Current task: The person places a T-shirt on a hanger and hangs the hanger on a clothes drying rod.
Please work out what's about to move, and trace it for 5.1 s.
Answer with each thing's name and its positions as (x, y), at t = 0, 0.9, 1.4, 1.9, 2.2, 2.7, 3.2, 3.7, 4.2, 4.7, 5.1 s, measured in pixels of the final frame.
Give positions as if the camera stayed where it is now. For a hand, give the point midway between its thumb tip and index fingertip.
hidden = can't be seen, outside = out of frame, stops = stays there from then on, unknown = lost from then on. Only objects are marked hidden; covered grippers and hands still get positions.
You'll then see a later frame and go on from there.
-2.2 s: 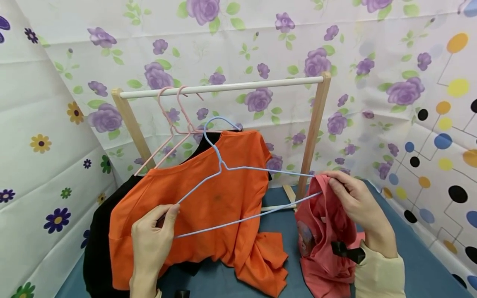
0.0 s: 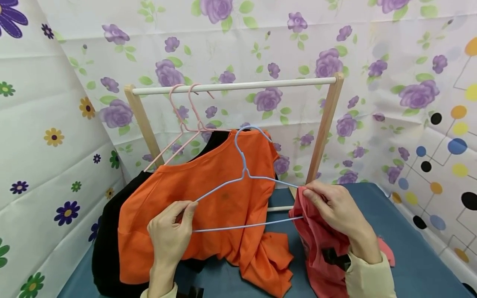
light blue wire hanger: (246, 175) (258, 183) (262, 186) (274, 192) (278, 190) (276, 185) (290, 188) (295, 186) (305, 184) (306, 183) (312, 182)
left hand: (196, 202) (204, 206) (206, 208) (217, 210) (220, 211) (222, 210) (232, 212) (249, 221) (286, 248) (298, 261) (298, 267)
right hand: (299, 194) (294, 197) (291, 198) (286, 196) (285, 196) (280, 187) (283, 195) (289, 193) (298, 191) (298, 191) (302, 190)

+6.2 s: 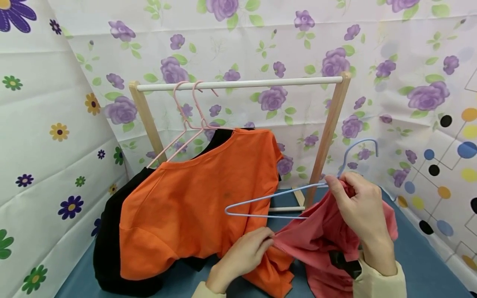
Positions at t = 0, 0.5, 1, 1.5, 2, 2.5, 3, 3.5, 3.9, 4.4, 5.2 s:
light blue wire hanger: (338, 180) (339, 179) (333, 181) (326, 183) (318, 182) (307, 186) (293, 190) (282, 195) (276, 198) (272, 201) (265, 196)
coral pink T-shirt: (329, 241) (325, 237) (316, 237) (312, 237) (305, 239) (299, 244) (293, 248) (285, 252) (279, 256) (275, 260) (270, 261)
left hand: (272, 239) (244, 219) (229, 212) (226, 209) (224, 203) (230, 207) (234, 210) (236, 210) (238, 212) (238, 211) (224, 206)
right hand: (328, 187) (328, 186) (322, 187) (314, 189) (310, 191) (301, 193) (287, 197) (277, 203) (271, 205) (267, 207) (290, 201)

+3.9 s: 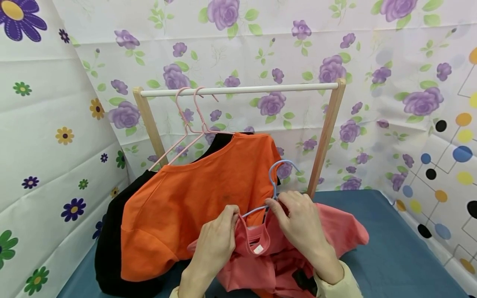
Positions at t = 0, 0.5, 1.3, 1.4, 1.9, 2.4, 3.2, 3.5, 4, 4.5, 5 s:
light blue wire hanger: (274, 200) (271, 202) (264, 197) (261, 195) (250, 193) (248, 193) (245, 179) (241, 177) (237, 177) (229, 172) (223, 169)
coral pink T-shirt: (277, 257) (273, 261) (269, 262) (266, 261) (263, 255) (263, 254) (255, 249) (253, 247) (247, 246) (242, 244) (241, 238)
left hand: (237, 213) (238, 213) (224, 207) (220, 206) (208, 203) (215, 214) (187, 209) (184, 208) (177, 205) (171, 204) (167, 203)
right hand: (269, 207) (266, 209) (288, 203) (290, 202) (299, 201) (301, 205) (296, 201) (299, 200) (305, 204) (306, 188) (322, 174)

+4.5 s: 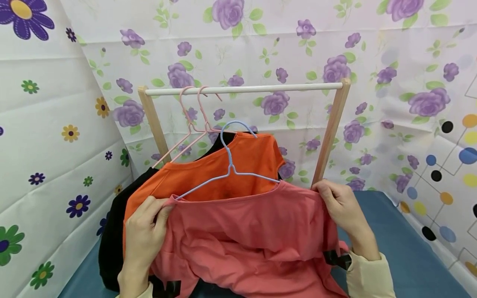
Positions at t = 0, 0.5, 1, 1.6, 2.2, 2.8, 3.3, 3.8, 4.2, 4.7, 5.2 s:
light blue wire hanger: (232, 171) (226, 168) (226, 166) (229, 165) (229, 153) (230, 122) (240, 114) (238, 121) (239, 130) (234, 131) (234, 130)
coral pink T-shirt: (244, 243) (243, 237) (244, 236) (245, 234) (243, 226) (239, 210) (249, 204) (250, 208) (249, 213) (245, 212) (243, 213)
left hand: (174, 202) (170, 201) (170, 202) (175, 200) (175, 192) (177, 159) (189, 150) (191, 159) (194, 165) (191, 167) (187, 172)
right hand: (309, 188) (325, 174) (324, 157) (314, 158) stops

